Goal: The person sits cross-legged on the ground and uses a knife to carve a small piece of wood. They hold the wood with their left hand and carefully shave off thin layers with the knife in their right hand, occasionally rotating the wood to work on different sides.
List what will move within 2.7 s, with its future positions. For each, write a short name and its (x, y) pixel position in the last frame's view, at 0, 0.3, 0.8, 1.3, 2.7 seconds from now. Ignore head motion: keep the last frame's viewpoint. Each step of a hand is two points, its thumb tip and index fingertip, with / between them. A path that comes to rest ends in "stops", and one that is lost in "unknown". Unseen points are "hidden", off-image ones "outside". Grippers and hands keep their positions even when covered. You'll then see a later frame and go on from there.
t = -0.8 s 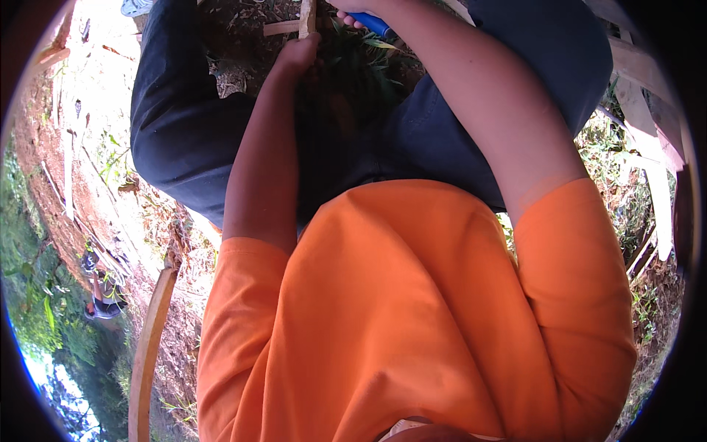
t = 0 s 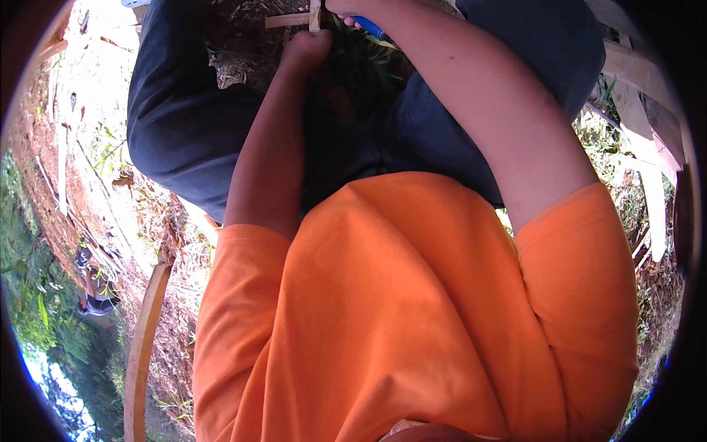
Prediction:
blue-handled knife: (360, 21) (371, 15) (400, 46) (398, 41) (368, 34)
right hand: outside/(336, 10) outside (365, 17)/(359, 16) (359, 12)/(354, 17) (343, 7)/(339, 6)

